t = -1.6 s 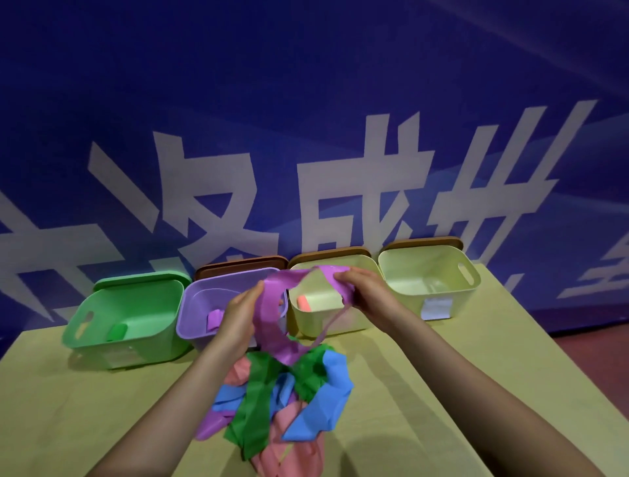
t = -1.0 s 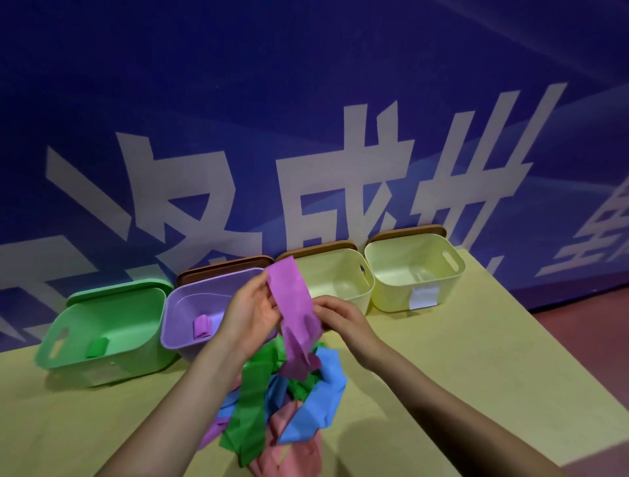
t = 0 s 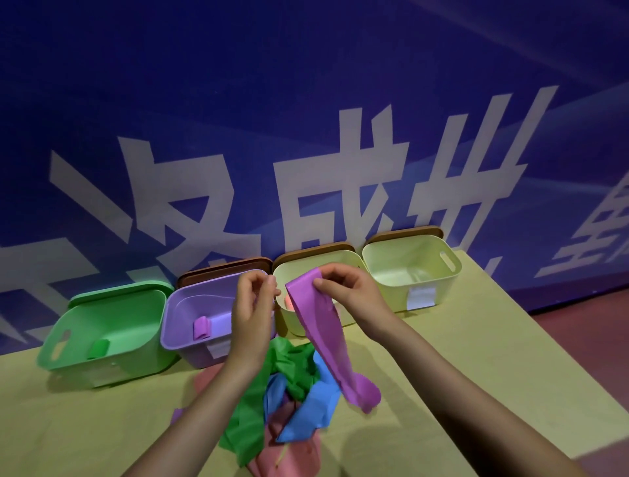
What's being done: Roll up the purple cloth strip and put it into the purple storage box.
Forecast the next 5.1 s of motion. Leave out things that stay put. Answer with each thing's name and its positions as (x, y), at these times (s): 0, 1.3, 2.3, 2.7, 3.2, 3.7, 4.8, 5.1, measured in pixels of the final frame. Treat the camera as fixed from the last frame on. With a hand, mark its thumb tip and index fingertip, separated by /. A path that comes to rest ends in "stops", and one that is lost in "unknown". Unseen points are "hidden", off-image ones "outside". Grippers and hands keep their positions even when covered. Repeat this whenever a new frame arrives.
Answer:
purple cloth strip: (326, 336) (311, 311) (279, 294) (254, 304) (247, 299) (253, 296) (270, 290) (265, 293)
left hand: (274, 275)/(277, 279) (295, 265)/(310, 266) (255, 248)/(281, 247) (221, 255)/(243, 251) (187, 263)/(200, 254) (192, 268)/(203, 255) (242, 245)/(268, 250) (213, 243)/(250, 248)
right hand: (314, 282)/(310, 280) (302, 291)/(305, 294) (313, 340)/(307, 336) (307, 349)/(306, 357) (325, 312)/(313, 308) (323, 304)/(317, 300) (317, 317)/(305, 328) (311, 333)/(306, 319)

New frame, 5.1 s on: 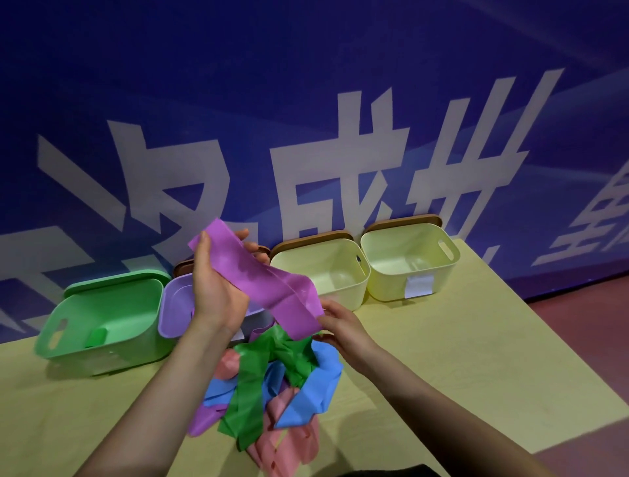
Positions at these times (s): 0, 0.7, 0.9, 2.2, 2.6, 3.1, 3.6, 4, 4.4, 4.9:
purple cloth strip: (263, 281) (267, 283) (270, 307) (306, 266) (315, 297) (319, 327) (315, 316) (320, 311) (311, 295) (285, 286)
left hand: (209, 230)/(247, 235) (230, 248)/(253, 244) (235, 254)/(259, 257) (256, 306)/(261, 279) (252, 308)/(262, 302) (280, 338)/(289, 342) (306, 279)/(317, 287) (301, 270)/(313, 278) (303, 263)/(316, 267) (250, 222)/(273, 212)
right hand: (309, 321)/(305, 307) (289, 303)/(295, 268) (295, 299)/(288, 280) (363, 263)/(351, 255) (382, 257)/(374, 252) (334, 272)/(333, 280) (321, 281)/(318, 287) (324, 273)/(323, 262) (314, 263)/(309, 264) (290, 298)/(287, 302)

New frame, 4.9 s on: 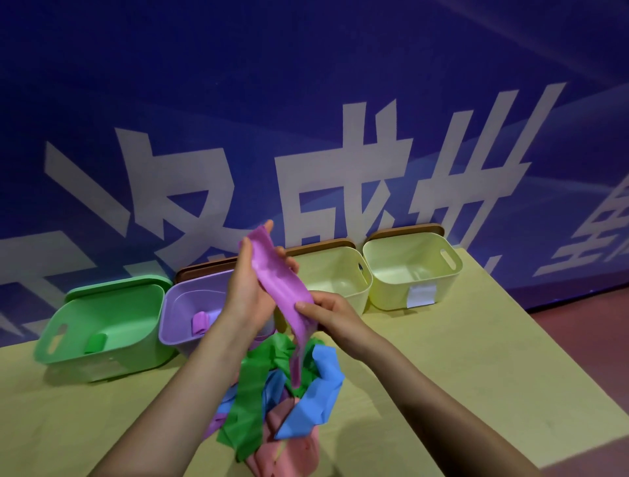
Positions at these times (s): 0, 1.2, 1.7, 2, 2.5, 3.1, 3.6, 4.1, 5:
purple cloth strip: (288, 295) (294, 327) (321, 326) (325, 345) (327, 317) (317, 318) (317, 325) (318, 305) (323, 317)
left hand: (254, 231)/(278, 221) (286, 268)/(315, 277) (319, 301)/(335, 311) (322, 299)/(341, 305) (324, 300)/(343, 307) (313, 291)/(325, 295) (304, 277)/(321, 278) (310, 278)/(327, 278) (317, 286)/(331, 284)
right hand: (293, 307)/(289, 311) (304, 286)/(300, 273) (332, 279)/(325, 267) (342, 290)/(325, 282) (339, 281)/(327, 269) (326, 280)/(316, 272) (340, 278)/(324, 272) (328, 282)/(319, 270) (345, 284)/(332, 283)

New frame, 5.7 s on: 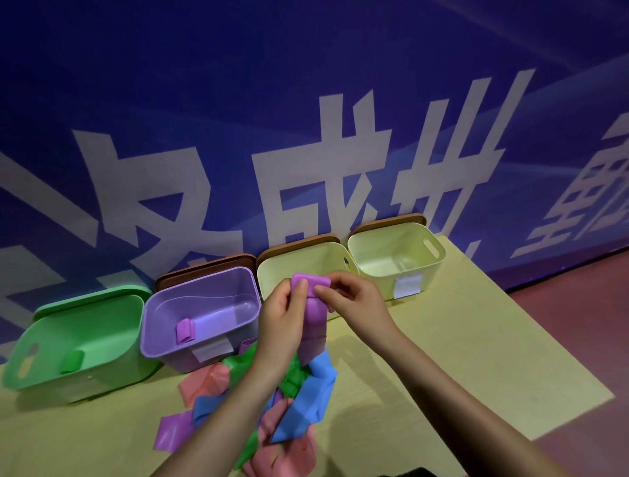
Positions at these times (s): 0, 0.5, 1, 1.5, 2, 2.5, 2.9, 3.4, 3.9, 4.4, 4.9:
purple cloth strip: (313, 313) (309, 333) (311, 338) (313, 325) (311, 338) (315, 329) (312, 316) (327, 327) (322, 327) (313, 312) (321, 316)
left hand: (302, 279)/(316, 287) (302, 278)/(316, 281) (285, 289)/(309, 293) (300, 292)/(312, 304) (304, 286)/(304, 305) (307, 290)/(325, 302) (298, 289)/(320, 295) (318, 291)/(331, 288) (311, 287)/(309, 305) (302, 284)/(323, 289) (309, 292)/(333, 299)
right hand: (316, 288)/(313, 286) (313, 282)/(311, 281) (322, 297)/(303, 290) (320, 301)/(315, 300) (320, 289)/(314, 299) (319, 295)/(316, 294) (320, 290)/(313, 283) (331, 289)/(322, 267) (325, 295)/(326, 301) (319, 283)/(321, 287) (329, 296)/(325, 291)

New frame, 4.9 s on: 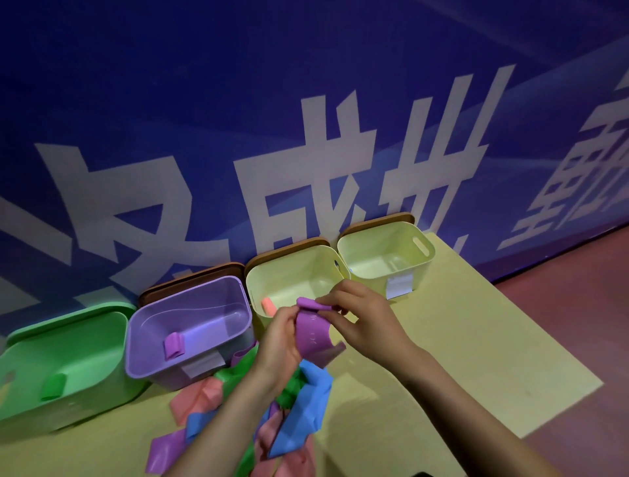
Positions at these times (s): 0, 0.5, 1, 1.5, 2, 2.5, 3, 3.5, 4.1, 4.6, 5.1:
purple cloth strip: (313, 328) (324, 326) (333, 340) (318, 339) (305, 335) (284, 344) (304, 312) (318, 329) (313, 326) (299, 322) (298, 326)
left hand: (300, 303)/(325, 309) (318, 308)/(328, 303) (329, 316)/(336, 317) (317, 307)/(328, 311) (309, 333)/(317, 318) (278, 303)/(304, 320) (302, 299)/(315, 291) (310, 304)/(322, 309) (308, 291)/(324, 311) (296, 298)/(312, 300) (295, 302)/(303, 319)
right hand: (321, 306)/(317, 301) (330, 305)/(325, 294) (338, 313)/(342, 321) (328, 308)/(328, 305) (306, 293)/(310, 293) (294, 312)/(286, 302) (308, 303)/(301, 297) (316, 301)/(316, 300) (317, 304)/(309, 289) (308, 294)/(298, 291) (305, 316)/(301, 315)

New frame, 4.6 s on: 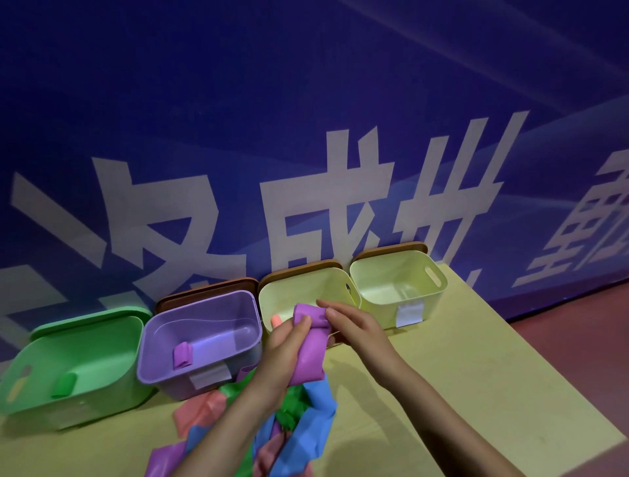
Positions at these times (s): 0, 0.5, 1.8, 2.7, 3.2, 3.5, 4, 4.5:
purple cloth strip: (312, 339) (310, 343) (319, 333) (305, 334) (353, 336) (390, 326) (402, 304) (374, 295)
left hand: (310, 315)/(325, 318) (308, 319)/(314, 337) (314, 339)/(323, 340) (297, 338)/(312, 337) (352, 334)/(349, 336) (380, 330)/(389, 319) (395, 307)/(383, 288) (369, 303)/(366, 285)
right hand: (322, 312)/(312, 309) (317, 334)/(313, 333) (323, 331)/(319, 325) (308, 340)/(305, 326) (358, 339)/(350, 332) (395, 327)/(391, 321) (413, 296)/(401, 301) (382, 287)/(370, 295)

